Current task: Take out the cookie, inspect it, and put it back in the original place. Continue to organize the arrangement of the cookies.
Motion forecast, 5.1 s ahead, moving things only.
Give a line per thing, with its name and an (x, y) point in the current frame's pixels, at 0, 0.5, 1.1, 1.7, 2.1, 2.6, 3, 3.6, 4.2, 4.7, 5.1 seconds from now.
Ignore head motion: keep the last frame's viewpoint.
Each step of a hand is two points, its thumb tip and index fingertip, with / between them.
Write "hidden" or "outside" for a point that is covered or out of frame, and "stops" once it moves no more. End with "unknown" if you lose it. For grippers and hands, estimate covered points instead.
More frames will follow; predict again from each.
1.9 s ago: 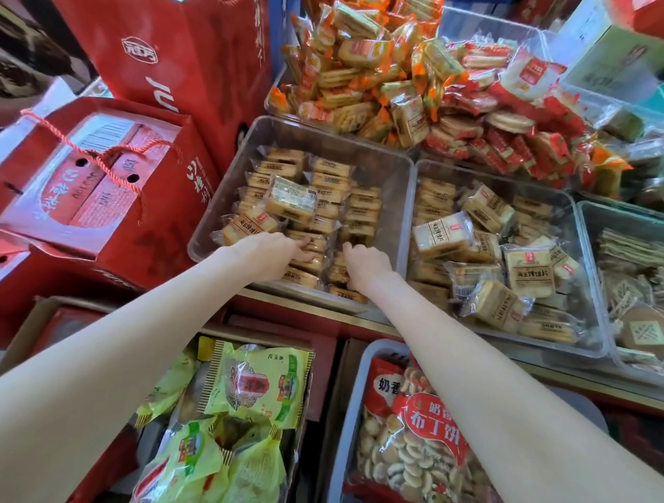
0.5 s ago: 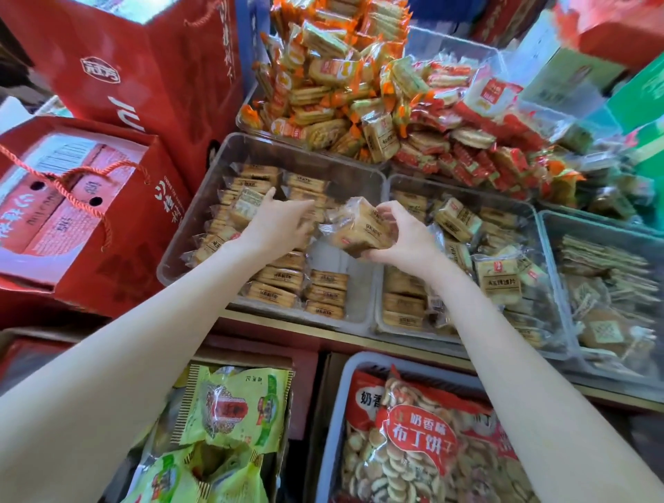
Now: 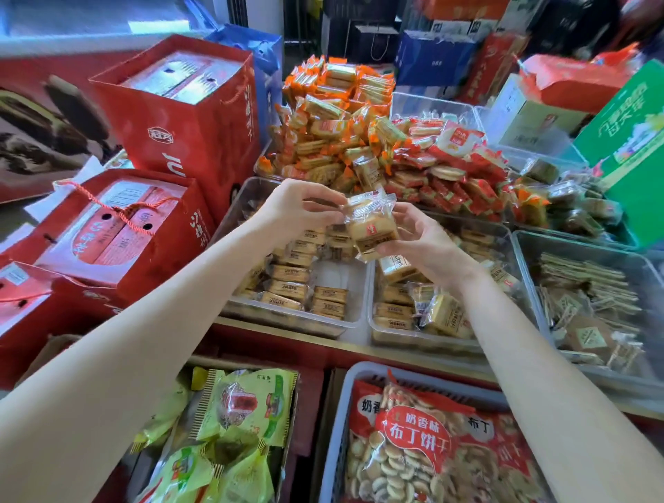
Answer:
stack of wrapped cookie packets: (370, 223) (369, 214) (368, 211) (378, 216) (373, 213) (367, 219) (357, 222) (351, 224) (345, 216) (342, 223) (345, 234)
left hand: (343, 218)/(347, 201) (334, 212)/(331, 208) (348, 194)/(350, 184) (329, 192)/(332, 182) (335, 194)/(331, 193) (355, 243)/(367, 178) (344, 244)/(354, 192) (335, 248)/(343, 196) (324, 236)/(332, 196) (329, 243)/(328, 208) (337, 252)/(343, 213)
right hand: (375, 251)/(376, 212) (372, 237)/(383, 193) (374, 238)/(375, 185) (389, 242)/(389, 191) (384, 239)/(377, 189) (372, 243)/(369, 194) (390, 209)/(389, 199) (391, 198)/(382, 195) (385, 219)/(387, 215) (382, 224)/(397, 210) (343, 255)/(347, 197)

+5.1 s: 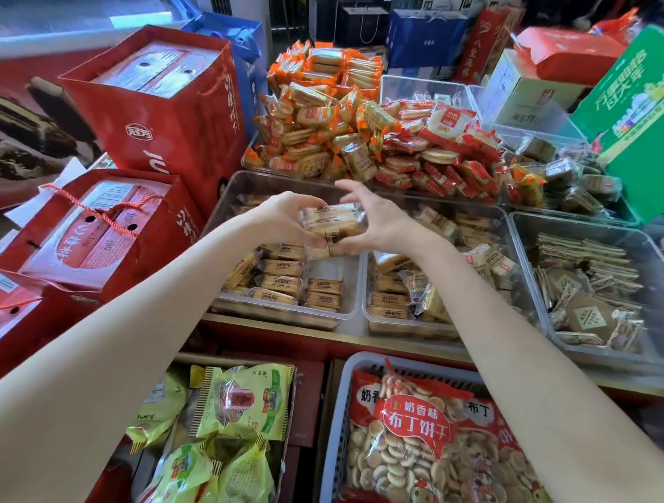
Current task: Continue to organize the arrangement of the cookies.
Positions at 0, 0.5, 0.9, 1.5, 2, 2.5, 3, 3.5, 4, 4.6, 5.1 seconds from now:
stack of wrapped cookie packets: (332, 225) (349, 205) (351, 201) (337, 227) (328, 250) (325, 270) stops
second stack of wrapped cookie packets: (334, 236) (334, 236) (334, 236) (334, 236) (334, 236) (334, 236) (332, 231) (331, 235) (340, 209) (337, 210) (367, 205)
left hand: (325, 244)/(330, 203) (310, 197)/(319, 200) (316, 195)/(308, 178) (307, 206)/(309, 208) (301, 270)/(305, 241) (305, 264)/(307, 241) (300, 236)/(303, 211) (285, 236)/(300, 214) (290, 240)/(301, 219) (310, 198)/(313, 193) (346, 207)/(340, 197)
right hand: (331, 247)/(333, 186) (348, 227)/(357, 196) (352, 227)/(360, 188) (340, 253)/(344, 217) (339, 256)/(336, 235) (331, 264)/(330, 264) (318, 238)/(317, 218) (339, 239)/(333, 218) (336, 220)/(353, 194) (340, 228)/(349, 201) (370, 248)/(378, 192)

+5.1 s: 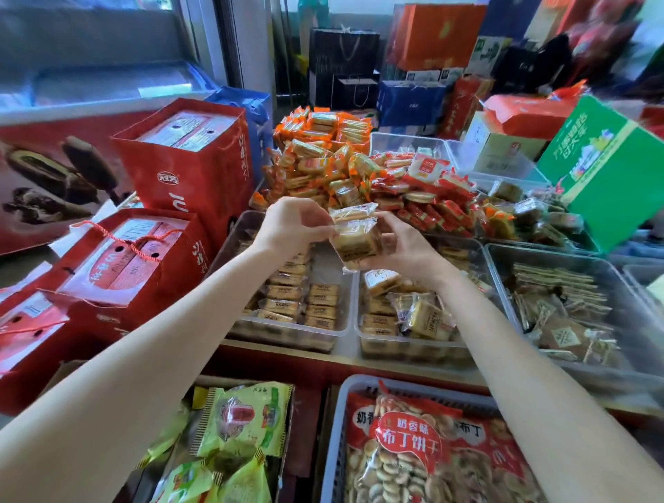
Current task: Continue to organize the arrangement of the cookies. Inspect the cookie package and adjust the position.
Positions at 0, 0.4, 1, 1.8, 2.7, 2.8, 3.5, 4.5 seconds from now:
second stack of wrapped cookie packets: (355, 233) (368, 228) (356, 242) (342, 228) (337, 246) (337, 248) (335, 237) (309, 241)
left hand: (335, 231)/(331, 223) (332, 212)/(334, 194) (337, 258)/(347, 195) (326, 253)/(332, 205) (324, 264)/(332, 219) (326, 265)/(333, 220) (327, 253)/(327, 219) (303, 267)/(309, 228)
right hand: (357, 265)/(362, 221) (375, 257)/(375, 204) (366, 259)/(359, 211) (375, 206)/(373, 203) (349, 198)/(348, 199) (354, 202)/(350, 204) (353, 196)/(353, 199) (313, 264)/(311, 230)

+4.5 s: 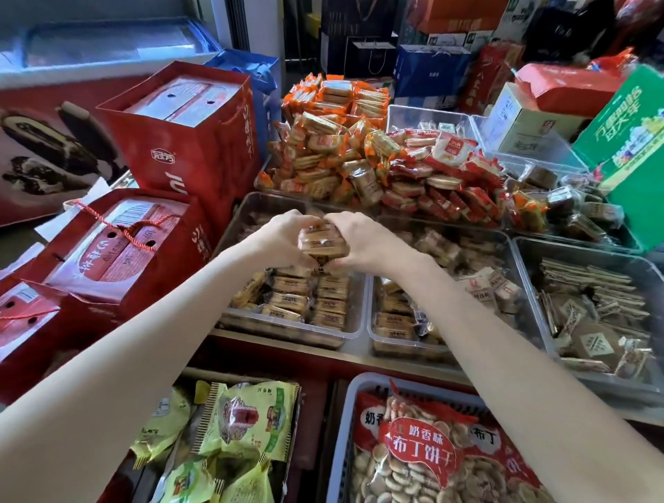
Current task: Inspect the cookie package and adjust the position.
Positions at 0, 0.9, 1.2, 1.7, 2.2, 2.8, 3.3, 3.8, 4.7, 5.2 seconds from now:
second stack of wrapped cookie packets: (323, 241) (334, 249) (334, 251) (337, 261) stops
clear-wrapped golden cookie packet: hidden (313, 216) (313, 216) (323, 226) (306, 227) stops
cookie packet with pale printed back: hidden (252, 247) (252, 247) (252, 247) (284, 236) (322, 221) (330, 252) (332, 250) (337, 247) hidden
cookie packet with tan label: hidden (235, 285) (235, 285) (235, 285) (244, 274) (255, 260) (302, 249) (327, 248) (344, 236) (344, 236)
left hand: (314, 265)/(321, 219) (310, 240)/(303, 224) (312, 246)/(304, 226) (310, 249)/(303, 228) (282, 235)/(278, 214) (257, 272)/(239, 250) (297, 256)/(291, 224) (313, 255)/(324, 223) (307, 269)/(307, 246) (359, 266)/(368, 244)
right hand: (325, 263)/(324, 222) (346, 254)/(343, 230) (335, 246)/(341, 226) (338, 230)/(338, 219) (327, 223)/(321, 211) (322, 224)/(326, 214) (345, 256)/(333, 240) (320, 229)/(317, 228) (360, 228)/(355, 222) (403, 287)/(401, 258)

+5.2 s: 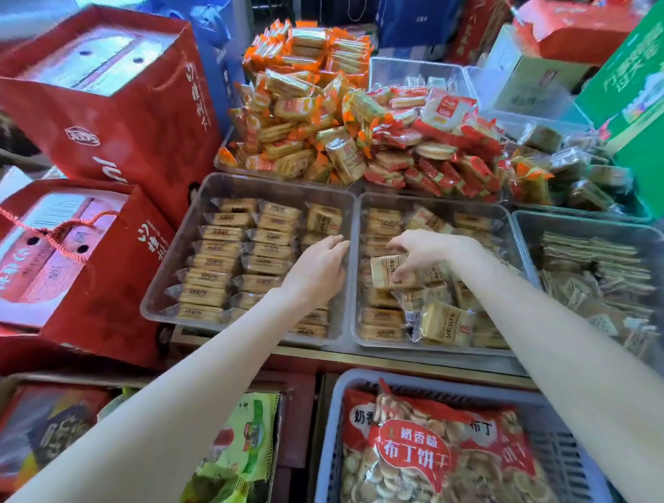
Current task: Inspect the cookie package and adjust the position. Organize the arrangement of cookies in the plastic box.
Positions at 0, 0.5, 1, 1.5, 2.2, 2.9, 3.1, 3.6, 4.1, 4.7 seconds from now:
cookie packet with white and red label: (392, 272) (419, 264) (427, 237) (480, 281) (374, 215) (315, 241) (308, 259) (322, 245) stops
cookie packet with tan and red label: (445, 324) (445, 324) (445, 324) (422, 323) (323, 218) stops
square cookie packet with red logo: (426, 221) (426, 221) (426, 221) (426, 221) (426, 221) (426, 221) (426, 221) (419, 221) (484, 244) (462, 252)
cookie packet with green-edged label: hidden hidden hidden hidden hidden (433, 270) (433, 270) (433, 270) (433, 270) (411, 255)
cookie packet with cream label: (491, 267) (491, 267) (491, 267) (491, 267) (491, 267) (491, 267) (491, 267) (491, 267) (491, 267) (472, 272)
left hand: (338, 260)/(347, 232) (449, 306)/(421, 266) (430, 319)/(413, 282) (412, 326)/(425, 274) (311, 236)/(322, 197) (289, 239)/(288, 203) (276, 252)/(278, 223) (319, 272)/(329, 237) (412, 257)/(411, 230) (394, 258)/(394, 241)
right hand: (390, 278)/(387, 243) (417, 266)/(430, 255) (425, 244)/(423, 223) (460, 285)/(494, 257) (371, 241)/(370, 188) (320, 259)/(309, 213) (323, 264)/(309, 233) (417, 223)/(431, 203) (469, 259)/(489, 248) (450, 268)/(473, 233)

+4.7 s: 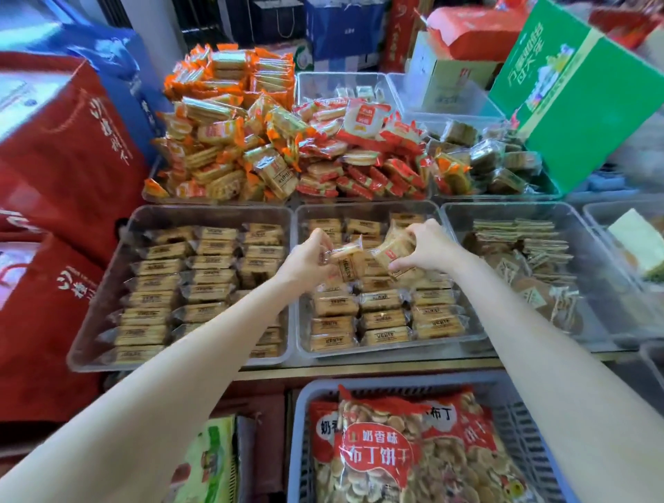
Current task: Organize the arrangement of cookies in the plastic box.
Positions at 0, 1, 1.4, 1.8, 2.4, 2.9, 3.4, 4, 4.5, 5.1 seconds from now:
square cookie packet with red logo: (395, 252) (266, 317) (251, 319) (258, 326) (266, 332) hidden hidden hidden hidden hidden
cookie packet with green-edged label: (348, 261) (249, 302) (245, 300) (253, 306) (269, 310) hidden hidden hidden hidden hidden
cookie packet with cream label: (406, 270) (287, 335) (266, 329) (257, 337) hidden hidden hidden hidden hidden hidden
single tan wrapped cookie packet: (335, 305) (335, 305) (335, 305) (335, 305) (335, 305) (335, 305) (328, 302) (331, 300) (339, 287) (382, 245)
left hand: (332, 267)/(329, 250) (231, 324)/(254, 293) (218, 302)/(247, 285) unknown
right hand: (385, 269)/(404, 232) (266, 345)/(253, 287) (246, 332)/(241, 279) (250, 333)/(247, 267) (352, 268)/(357, 244) (330, 317)/(328, 273) (344, 299)/(340, 291) (352, 299)/(338, 289) (347, 286)/(352, 272) (402, 263)/(399, 253)

